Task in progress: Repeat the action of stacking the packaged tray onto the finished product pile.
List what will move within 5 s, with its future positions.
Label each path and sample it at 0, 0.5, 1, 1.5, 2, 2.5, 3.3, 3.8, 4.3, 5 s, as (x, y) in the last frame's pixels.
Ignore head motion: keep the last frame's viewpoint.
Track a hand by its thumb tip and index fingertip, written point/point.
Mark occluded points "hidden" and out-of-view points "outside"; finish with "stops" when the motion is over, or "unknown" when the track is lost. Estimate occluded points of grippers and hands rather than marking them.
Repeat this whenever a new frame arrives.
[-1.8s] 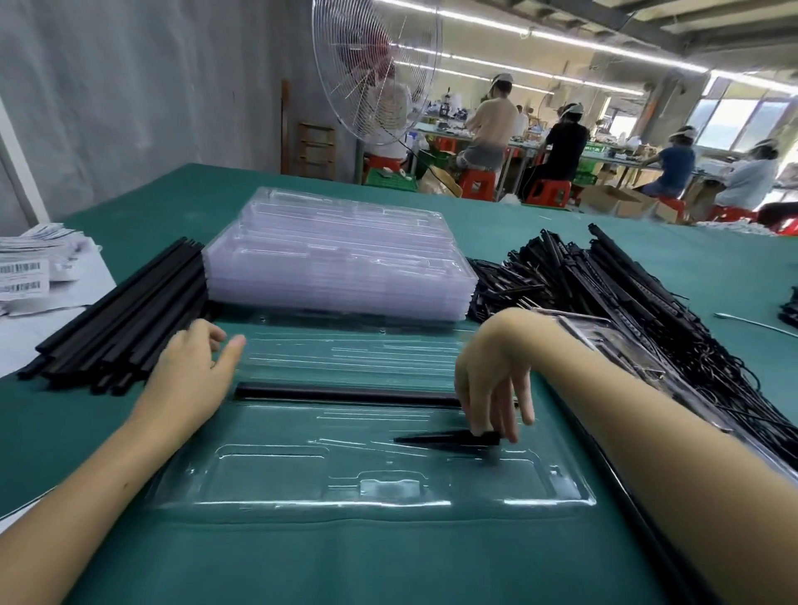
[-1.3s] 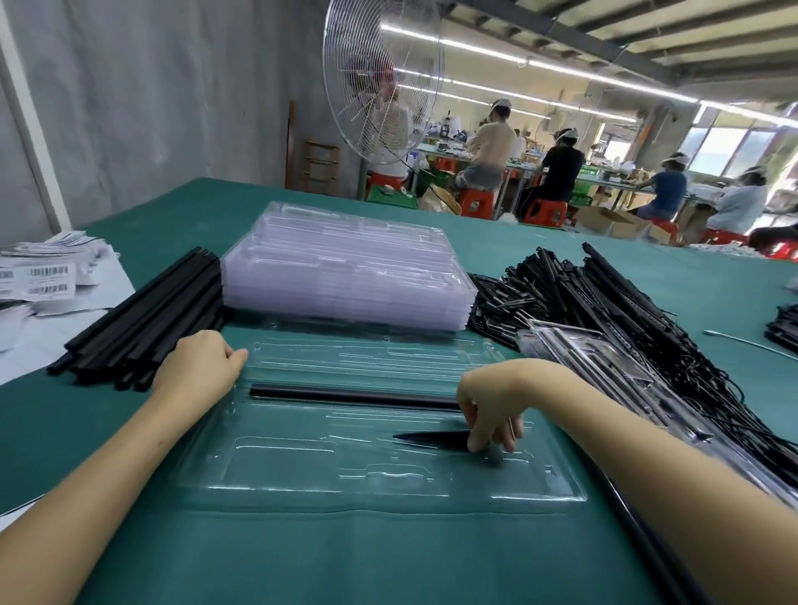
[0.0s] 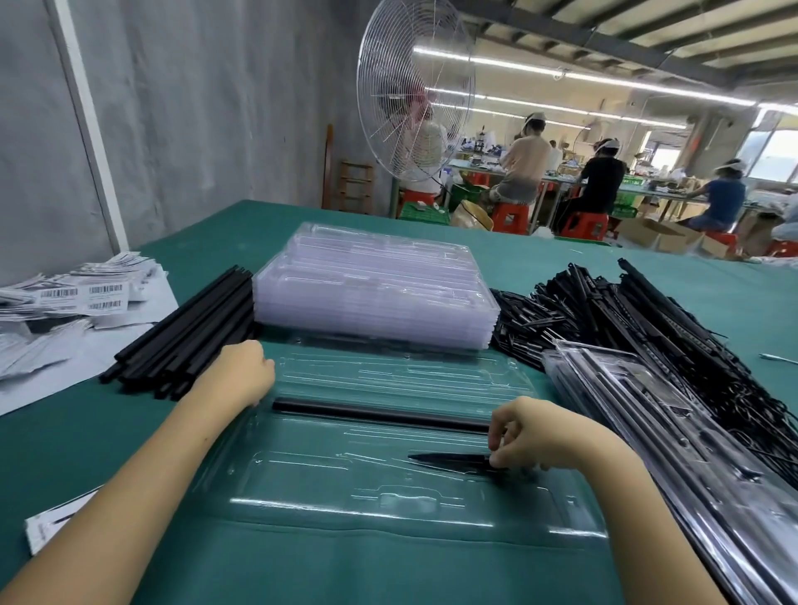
black folding LED light with USB cable: hidden hidden (638, 338) (622, 293) (618, 194) (520, 254) (484, 241) (649, 377) (500, 292) (407, 319)
left hand: (257, 358)/(255, 375) (339, 368)/(336, 383) (344, 367)/(333, 380) (348, 360)/(339, 371) (344, 363)/(340, 376) (476, 316)/(473, 227) (445, 265)/(401, 244) (598, 419)/(537, 400) (458, 320)/(423, 341) (362, 339)/(316, 349)
right hand: (486, 459)/(494, 451) (465, 410)/(485, 413) (614, 334)/(630, 327) (606, 289)/(619, 275) (610, 199)/(595, 158) (492, 257)/(484, 227) (576, 343)/(633, 386) outside (630, 242)/(684, 267) (702, 293)/(733, 327)

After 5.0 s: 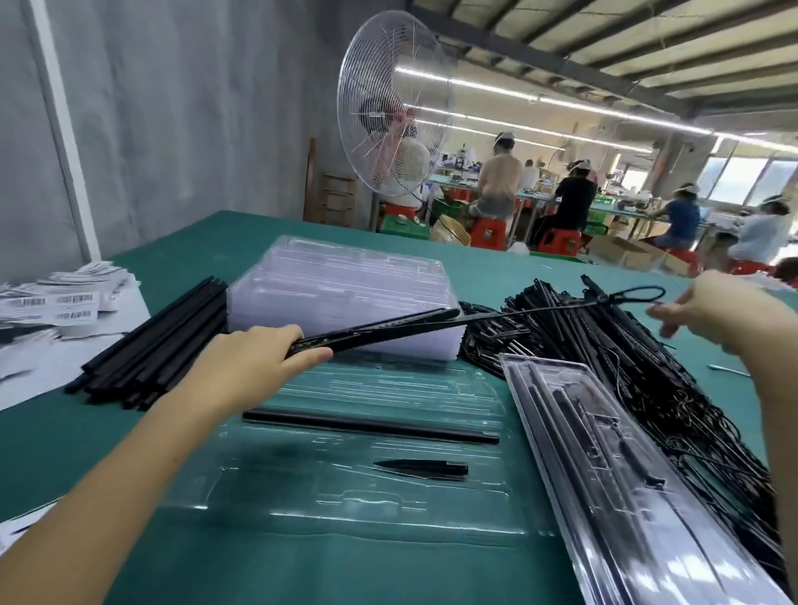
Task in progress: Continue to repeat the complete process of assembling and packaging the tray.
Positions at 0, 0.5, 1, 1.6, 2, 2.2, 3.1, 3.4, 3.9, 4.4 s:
black folding LED light with USB cable: (374, 332) (381, 305) (371, 313) (366, 334) (396, 381) (383, 407) (365, 445) stops
left hand: (330, 350)/(286, 360) (327, 340)/(311, 369) (313, 346)/(302, 377) (317, 368)/(308, 371) (323, 379)/(317, 395) (314, 403)/(301, 411) (310, 449)/(299, 421) (307, 441)/(302, 426) (267, 440)/(281, 424) (260, 430)/(293, 419)

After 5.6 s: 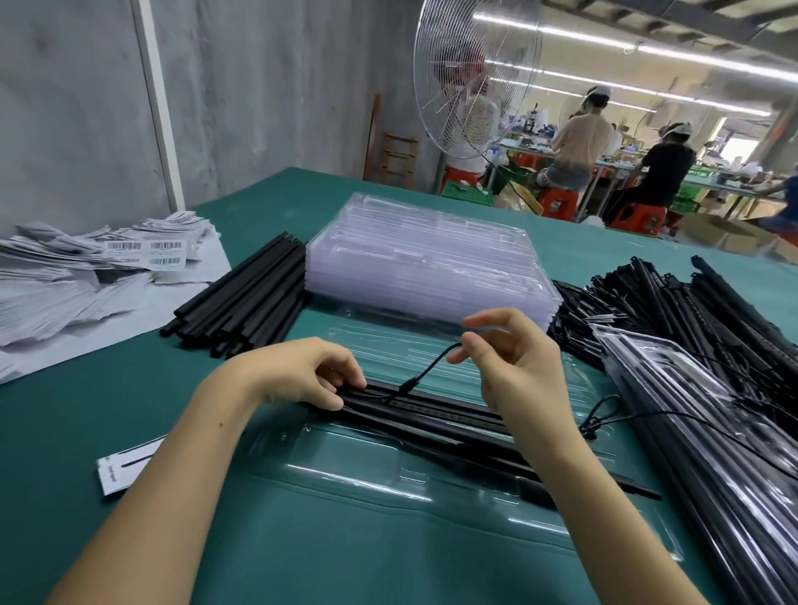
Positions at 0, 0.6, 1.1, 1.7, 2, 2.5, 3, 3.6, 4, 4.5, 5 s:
black folding LED light with USB cable: (449, 428) (464, 437) (466, 419) (476, 416) (487, 412) (489, 379) (449, 414) (448, 426) (446, 426) (446, 426) (457, 430)
left hand: (339, 405)/(365, 387) (366, 405)/(379, 375) (376, 371)/(394, 371) (365, 356)/(378, 375) (359, 351)/(377, 369) (354, 351)/(365, 345) (348, 407)/(371, 371) (364, 407)/(375, 393) (364, 402)/(384, 393) (375, 409)/(381, 394) (364, 408)/(383, 395)
right hand: (465, 336)/(463, 330) (492, 370)/(485, 371) (531, 411)/(543, 433) (562, 403)/(585, 430) (601, 417)/(571, 414) (622, 432)/(593, 417) (551, 438)/(561, 427) (539, 454)/(549, 437) (523, 467)/(536, 436) (517, 474)/(529, 434) (559, 407)/(585, 420)

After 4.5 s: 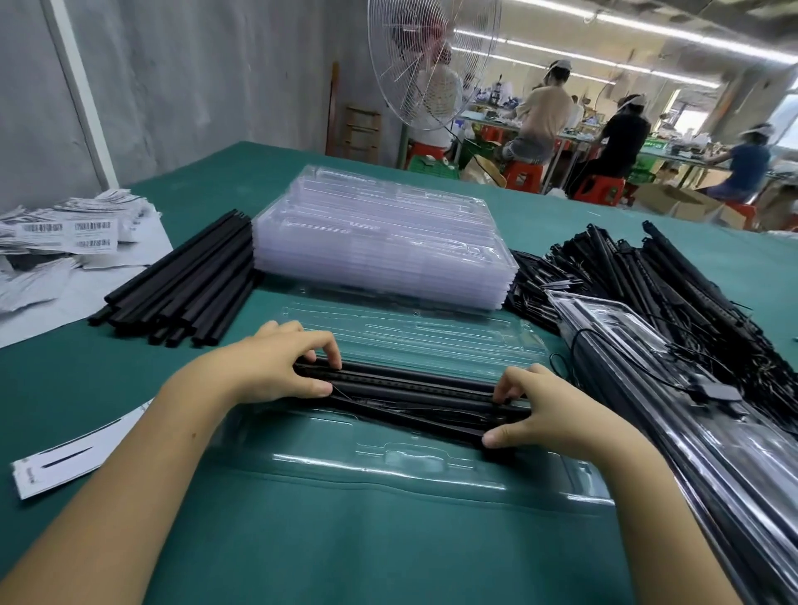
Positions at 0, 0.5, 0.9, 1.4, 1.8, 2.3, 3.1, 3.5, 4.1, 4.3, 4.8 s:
left hand: (333, 386)/(339, 371) (321, 386)/(340, 372) (316, 384)/(342, 383) (312, 381)/(362, 403) (308, 374)/(365, 402) (307, 376)/(366, 402) (362, 396)/(387, 397) (372, 421)/(399, 405) (377, 422)/(404, 402) (377, 430)/(413, 402) (395, 416)/(409, 402)
right hand: (475, 440)/(488, 401) (515, 372)/(540, 383) (551, 414)/(568, 423) (576, 413)/(579, 431) (551, 421)/(561, 430) (577, 458)/(577, 457) (564, 424)/(546, 429) (500, 405)/(489, 408) (466, 413)/(459, 410) (464, 412)/(461, 406) (519, 443)/(522, 439)

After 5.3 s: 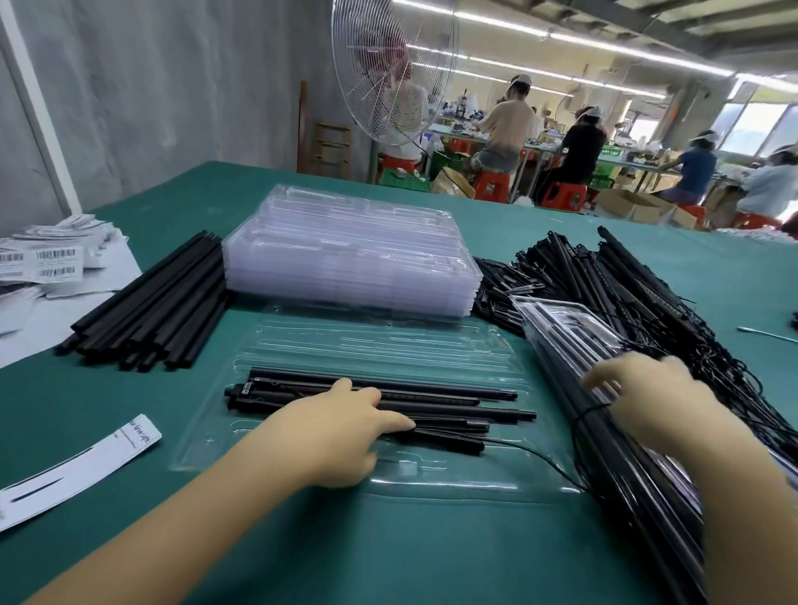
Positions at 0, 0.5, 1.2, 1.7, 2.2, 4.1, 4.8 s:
closed clear blister pack with black parts: (642, 414) (642, 414) (642, 414) (690, 431) (665, 420) stops
left hand: (380, 439)/(424, 407) (386, 432)/(422, 413) (400, 428)/(371, 452) (397, 458)/(378, 460) (433, 410)/(404, 406) (246, 204)/(302, 277) (274, 233)/(288, 282)
right hand: (626, 390)/(568, 379) (526, 349)/(514, 349) (507, 370)/(479, 329) (576, 377)/(599, 323) (651, 295)/(663, 287) (361, 348)/(341, 373) (343, 395)/(331, 397)

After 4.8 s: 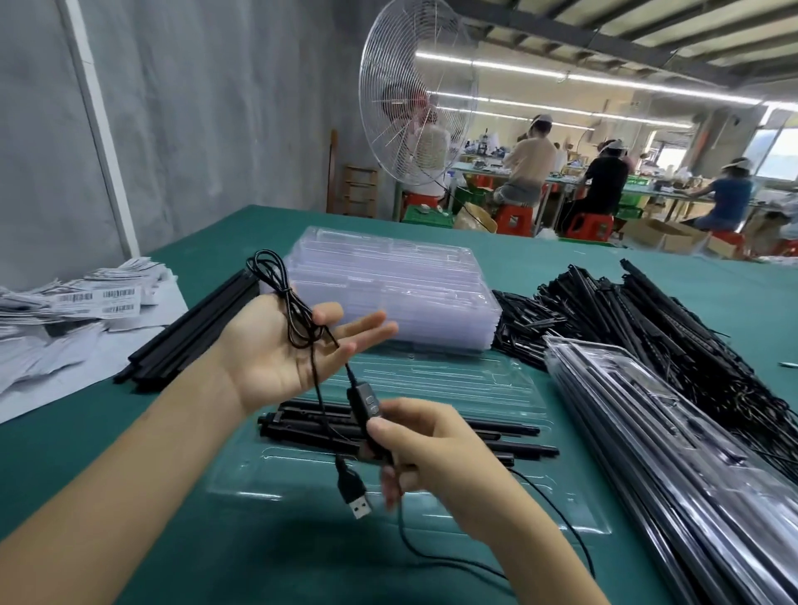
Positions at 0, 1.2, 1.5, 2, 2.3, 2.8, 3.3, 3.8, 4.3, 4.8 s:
left hand: (305, 276)/(316, 321) (417, 487)/(420, 476) (418, 491)/(416, 480) (417, 488)/(414, 478) (420, 478)/(411, 484) (439, 472)/(438, 441) (476, 481)/(454, 436) (483, 469)/(459, 434) (471, 467)/(453, 428) (458, 482)/(451, 421)
right hand: (363, 423)/(352, 425) (417, 488)/(401, 465) (420, 489)/(405, 475) (543, 458)/(528, 444) (587, 470)/(594, 477) (569, 414)/(570, 430) (586, 433)/(567, 429) (512, 444)/(495, 432) (533, 446)/(515, 441) (688, 480)/(625, 473)

